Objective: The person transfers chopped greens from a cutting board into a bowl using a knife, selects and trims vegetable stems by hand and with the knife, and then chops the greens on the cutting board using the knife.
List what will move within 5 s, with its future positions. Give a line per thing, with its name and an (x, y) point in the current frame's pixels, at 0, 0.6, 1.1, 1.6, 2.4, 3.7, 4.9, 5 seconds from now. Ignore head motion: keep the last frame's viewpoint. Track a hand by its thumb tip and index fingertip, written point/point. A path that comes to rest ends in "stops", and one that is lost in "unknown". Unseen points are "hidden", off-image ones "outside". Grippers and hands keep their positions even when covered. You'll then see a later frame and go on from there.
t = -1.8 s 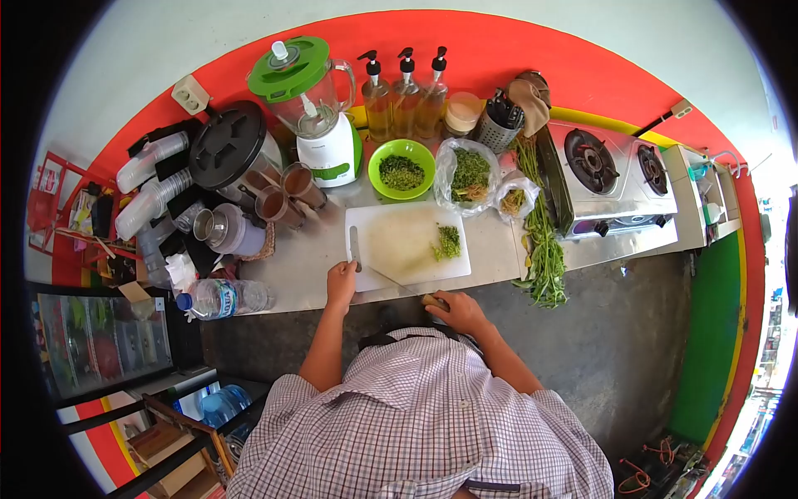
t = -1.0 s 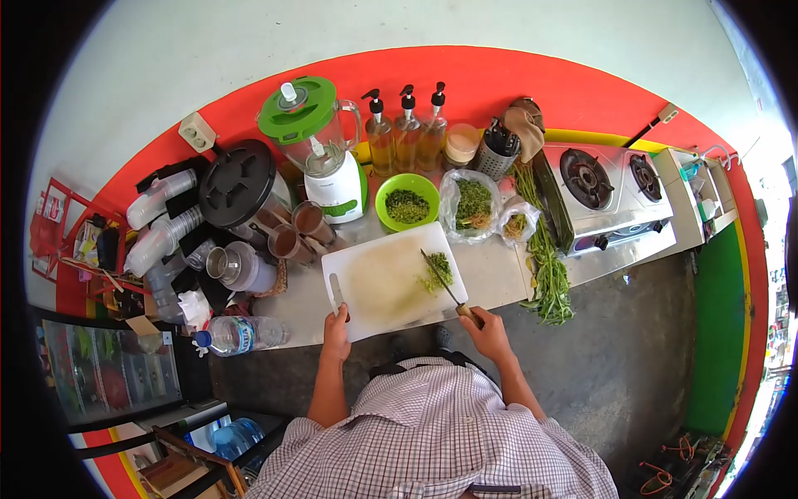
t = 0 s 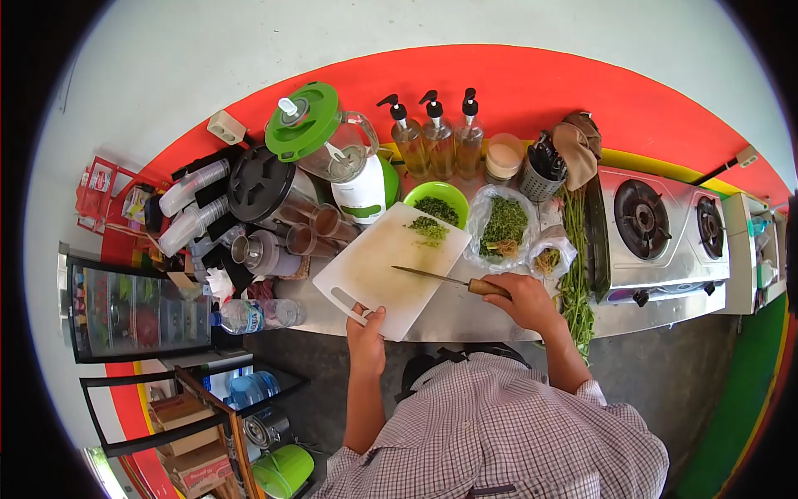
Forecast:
white plastic cutting board: (391, 271) (396, 270) (394, 281) (388, 285) (419, 316) (435, 294) stops
knife with wooden handle: (454, 281) (456, 226) (459, 237) (451, 248) (453, 305) (461, 292) stops
small pile of chopped greens: (428, 230) (434, 203) hidden hidden hidden hidden hidden hidden
bunch of yellowish stem scraps: (501, 248) (501, 248) (501, 248) (501, 248) (501, 248) (509, 238) (559, 248) (553, 242)
left hand: (382, 309)/(377, 293) (391, 307)/(385, 300) (386, 319)/(382, 313) (377, 319)/(375, 315) (365, 329)/(369, 334) (461, 300)/(464, 293) (541, 286)/(546, 271) (540, 284)/(544, 269)
right hand: (489, 300)/(489, 281) (484, 237)/(483, 226) (480, 243)/(483, 237) (481, 259)/(482, 251) (474, 343)/(476, 320) (507, 267)/(505, 248) (551, 255)/(557, 254) (546, 249)/(552, 247)

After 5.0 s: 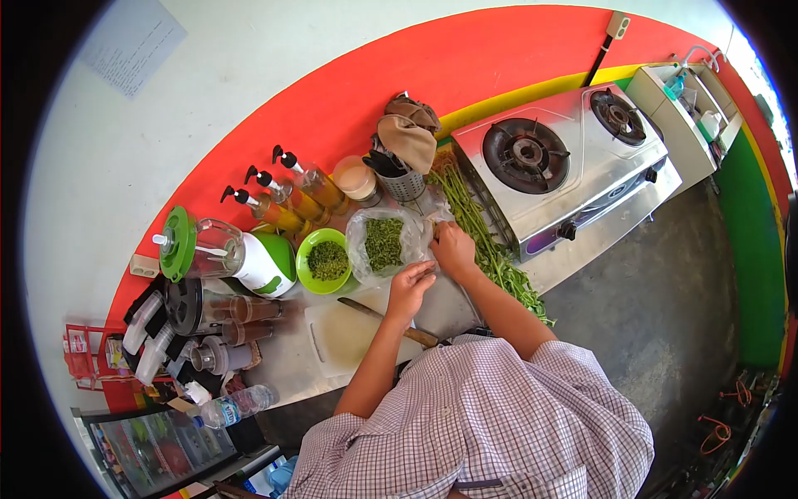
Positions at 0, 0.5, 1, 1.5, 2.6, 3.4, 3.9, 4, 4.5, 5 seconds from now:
knife with wooden handle: (382, 317) (382, 317) (382, 317) (382, 317) (382, 317) (382, 317) (382, 317) (381, 311) (396, 303) (339, 349)
long leafy green vegetable stem: hidden hidden (490, 250) (499, 230) (554, 272) (317, 357) (307, 376) (286, 378) (270, 374) (303, 368)
left hand: (434, 279)/(434, 262) (444, 283)/(448, 278) (445, 284)/(449, 281) (440, 280)/(443, 271) (401, 288)/(404, 282) (307, 350)/(317, 342) (304, 372)/(316, 366) (282, 374)/(293, 366) (268, 379)/(277, 372) (303, 377)/(307, 373)
right hand: (435, 241)/(441, 235) (462, 253)/(462, 238) (483, 249)/(484, 237) (502, 231)/(499, 227) (565, 252)/(562, 243) (326, 368)/(319, 356) (347, 362)/(345, 344) (373, 356)/(373, 335) (397, 350)/(398, 334) (331, 395)/(335, 382)

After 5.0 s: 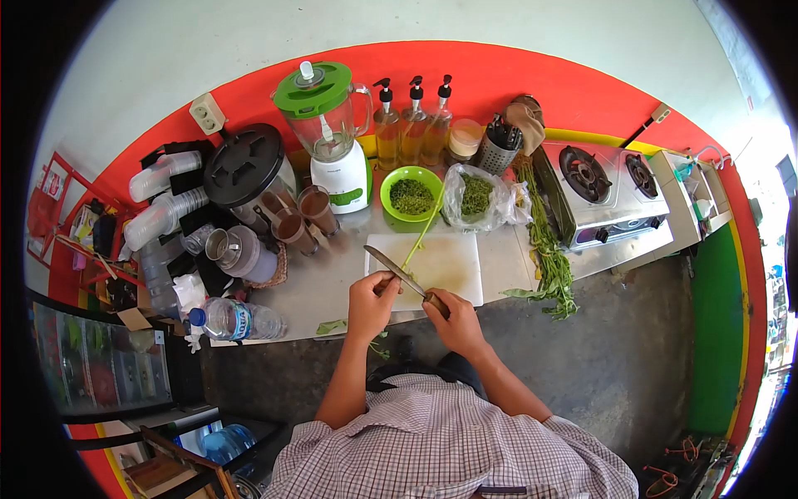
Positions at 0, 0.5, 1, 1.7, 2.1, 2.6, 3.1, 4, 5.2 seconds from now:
knife with wooden handle: (407, 278) (411, 266) (406, 270) (413, 265) (411, 265) (387, 277) (382, 276) (390, 270) (409, 243)
long leafy green vegetable stem: (400, 271) (393, 276) (389, 268) (379, 277) (384, 279) (390, 294) (386, 285) (382, 287) (401, 296)
left hand: (398, 280)/(398, 278) (389, 282)/(389, 281) (382, 270)/(386, 281) (372, 276)/(374, 293) (378, 279)/(376, 294) (383, 291)/(399, 280) (379, 291)/(391, 278) (373, 292)/(388, 278) (391, 294)/(401, 293)
right hand: (427, 305)/(432, 292) (425, 292)/(432, 283) (425, 298)/(431, 287) (423, 291)/(428, 286) (423, 290)/(424, 286) (407, 305)/(410, 298) (406, 302)/(409, 290) (409, 296)/(412, 290) (407, 280)/(409, 282)

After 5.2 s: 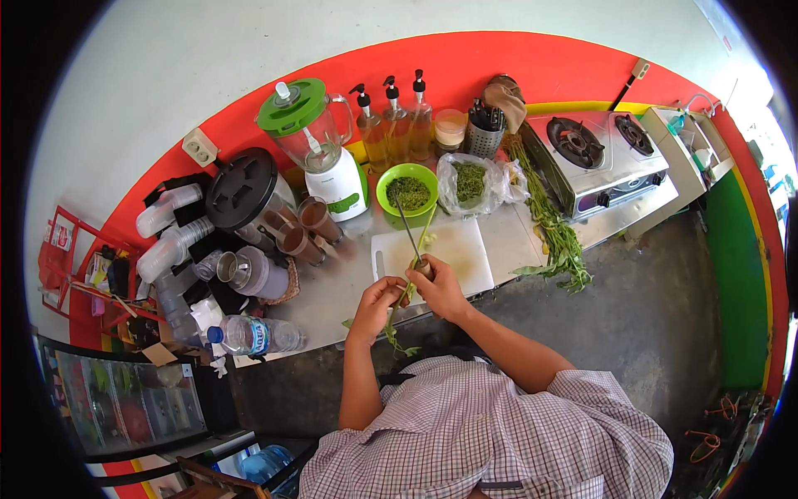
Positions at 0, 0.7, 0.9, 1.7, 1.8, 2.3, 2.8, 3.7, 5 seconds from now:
knife with wooden handle: (410, 237) (401, 242) (400, 241) (426, 259) (429, 261) (483, 246) (487, 253) (506, 201) (561, 168)
long leafy green vegetable stem: (407, 287) (398, 281) (396, 280) (370, 274) (388, 297) (430, 277) (412, 256) (406, 241) (532, 187)
left hand: (397, 287)/(406, 285) (391, 284)/(396, 294) (389, 286)/(392, 295) (365, 277)/(376, 280) (389, 284)/(394, 285) (375, 280)/(361, 281) (392, 243)/(400, 237) (403, 234)/(408, 225) (419, 237)/(418, 233)
right hand: (410, 271)/(413, 273) (411, 265)/(411, 248) (408, 260)/(408, 245) (422, 272)/(422, 271) (418, 279)/(418, 276) (464, 269)/(470, 273) (477, 267)/(482, 270) (487, 209)/(488, 207) (537, 171)/(540, 180)

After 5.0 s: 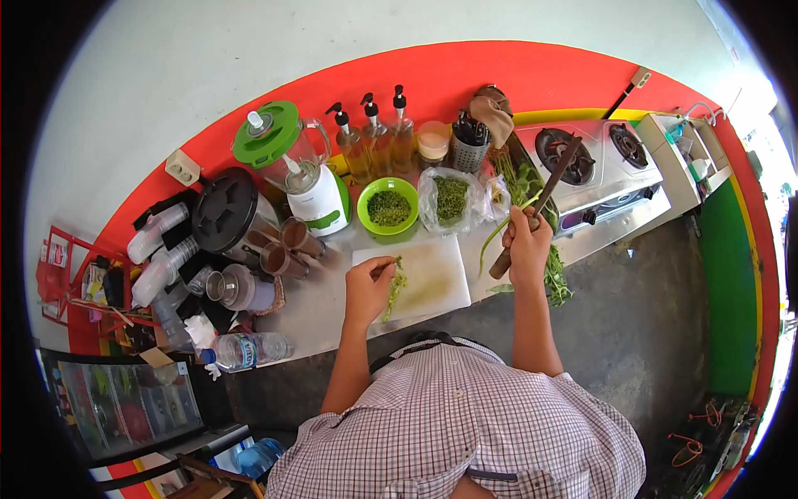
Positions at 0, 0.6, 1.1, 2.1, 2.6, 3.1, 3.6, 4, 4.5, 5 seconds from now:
knife with wooden handle: (539, 206) (465, 207) (429, 239) (445, 248) (440, 255) (475, 222) (454, 223) (429, 228) (421, 266) (426, 282)
long leafy green vegetable stem: (506, 225) (454, 218) (419, 244) (429, 258) (424, 261) (460, 239) (444, 239) (421, 248) (404, 275) (411, 302)
left hand: (393, 267)/(392, 261) (399, 247)/(402, 241) (415, 259)/(416, 253) (424, 269)/(430, 274) (421, 275)/(425, 280) (399, 270)/(400, 276) (385, 269)/(387, 279) (392, 243)/(399, 244) (398, 266)/(402, 265) (410, 304)/(411, 307)
right hand: (513, 208)/(516, 217) (451, 228)/(449, 225) (420, 268)/(422, 263) (432, 280)/(434, 271) (428, 277)/(430, 273) (459, 235)/(461, 235) (440, 237)/(442, 235) (420, 252)/(421, 243) (416, 294)/(417, 291) (414, 304)/(417, 305)

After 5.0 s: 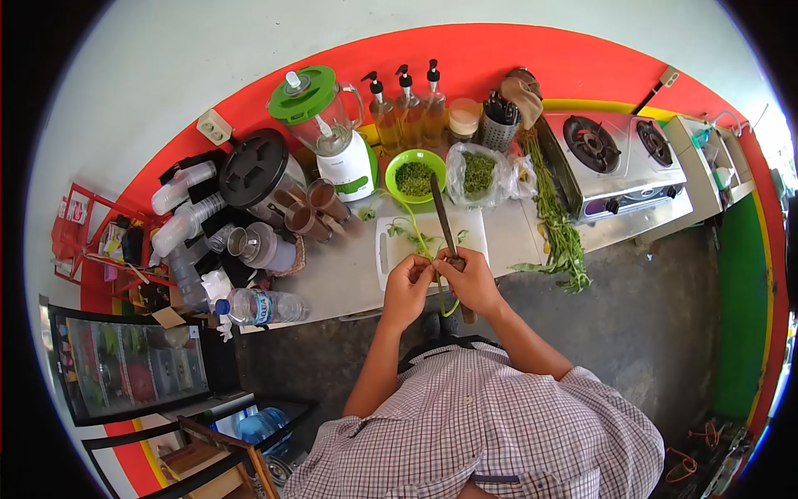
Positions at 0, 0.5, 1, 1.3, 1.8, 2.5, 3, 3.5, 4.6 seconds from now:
knife with wooden handle: (450, 245) (420, 255) (419, 242) (420, 234) (414, 232) (433, 246) (447, 239) (429, 243) (439, 237)
long leafy green vegetable stem: (433, 263) (407, 276) (405, 266) (408, 262) (404, 261) (402, 274) (429, 227) (431, 248) (355, 291)
left hand: (432, 266)/(432, 269) (408, 282)/(411, 283) (406, 274)/(414, 277) (410, 267)/(417, 273) (406, 264)/(413, 271) (394, 258)/(403, 252) (420, 246)/(423, 236) (429, 270)/(429, 250) (356, 296)/(357, 280)
right hand: (437, 264)/(439, 267) (411, 276)/(416, 279) (408, 267)/(412, 270) (412, 260)/(416, 262) (407, 255)/(412, 260) (425, 255)/(435, 267) (459, 250)/(450, 246) (447, 260)/(445, 238) (440, 242)/(438, 234)

